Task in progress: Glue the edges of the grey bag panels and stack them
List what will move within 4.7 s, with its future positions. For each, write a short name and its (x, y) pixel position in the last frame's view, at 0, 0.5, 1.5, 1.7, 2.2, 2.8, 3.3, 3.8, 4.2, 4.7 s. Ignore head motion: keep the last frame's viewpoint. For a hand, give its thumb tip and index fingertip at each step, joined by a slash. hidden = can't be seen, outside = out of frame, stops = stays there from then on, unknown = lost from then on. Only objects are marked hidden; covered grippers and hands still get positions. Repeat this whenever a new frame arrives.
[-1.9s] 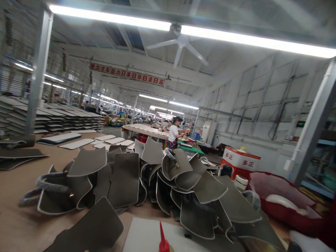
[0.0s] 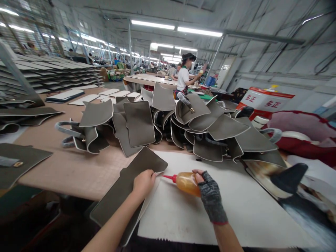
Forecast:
glue squeeze bottle with red nozzle: (188, 183) (187, 180) (185, 190) (184, 195) (182, 206) (178, 221) (204, 189) (193, 184) stops
grey bag panel with handle: (129, 193) (129, 191) (130, 191) (130, 190) (131, 189) (131, 189) (131, 189) (132, 189) (138, 188) (145, 186)
left hand: (155, 174)/(154, 179) (156, 174)/(155, 179) (157, 175)/(155, 180) (157, 175)/(155, 180) (157, 175)/(155, 179) (158, 176)/(155, 180) (157, 178)/(157, 181) (156, 184)/(163, 178) (139, 168)/(129, 155) (152, 176)/(157, 167)
right hand: (198, 174)/(194, 173) (196, 172)/(193, 170) (193, 179)/(190, 178) (193, 183)/(189, 182) (190, 191)/(186, 192) (185, 201)/(181, 204) (204, 183)/(197, 182) (201, 182)/(193, 178) (198, 180)/(192, 179) (198, 179)/(190, 176)

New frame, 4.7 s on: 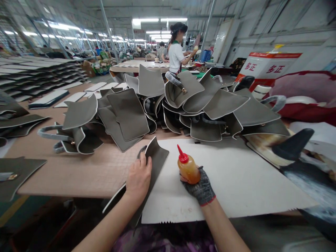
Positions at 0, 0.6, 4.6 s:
left hand: (147, 168)/(152, 158) (157, 166)/(165, 160) unknown

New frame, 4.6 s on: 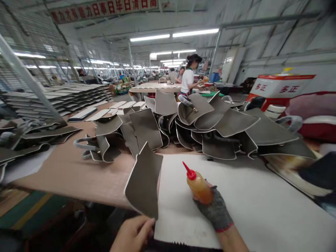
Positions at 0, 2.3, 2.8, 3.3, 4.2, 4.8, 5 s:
glue squeeze bottle with red nozzle: (199, 188) hidden hidden hidden (194, 173) (193, 175) (193, 179)

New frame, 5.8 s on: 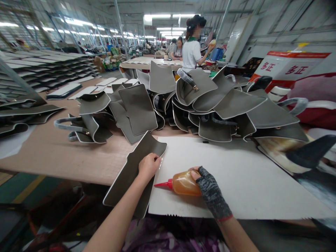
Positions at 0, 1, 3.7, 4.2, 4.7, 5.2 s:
glue squeeze bottle with red nozzle: (185, 184) (197, 158) (188, 157) (192, 163) stops
grey bag panel with handle and clasp: (135, 174) (134, 176) (89, 98) stops
grey bag panel with white edges: hidden hidden (90, 135) (127, 167) (133, 162) (133, 163)
left hand: (159, 158)/(159, 161) (158, 165)/(161, 162) (13, 140)/(27, 143) (131, 136)/(138, 133) (155, 165)/(150, 163) (153, 163)/(152, 164)
right hand: (193, 172)/(191, 173) (205, 163)/(197, 158) (183, 149)/(178, 146) (199, 163)/(193, 160) (201, 162)/(195, 160) (198, 161)/(192, 159)

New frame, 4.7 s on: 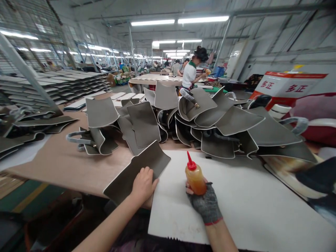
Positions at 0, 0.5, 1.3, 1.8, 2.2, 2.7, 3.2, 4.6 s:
glue squeeze bottle with red nozzle: (195, 178) (194, 179) (195, 176) (190, 170) (190, 173) (187, 182) (183, 197) (200, 176)
left hand: (157, 180)/(153, 177) (156, 177)/(155, 178) (158, 171)/(159, 175) (159, 171)/(160, 175) (160, 172)/(160, 175) (159, 172)/(160, 175) (160, 172)/(160, 175) (162, 174)/(166, 171)
right hand: (203, 179)/(197, 176) (200, 177)/(195, 175) (203, 169)/(202, 167) (199, 163)/(198, 162) (198, 165)/(198, 165) (195, 174)/(195, 174) (192, 186)/(191, 186) (208, 180)/(199, 173)

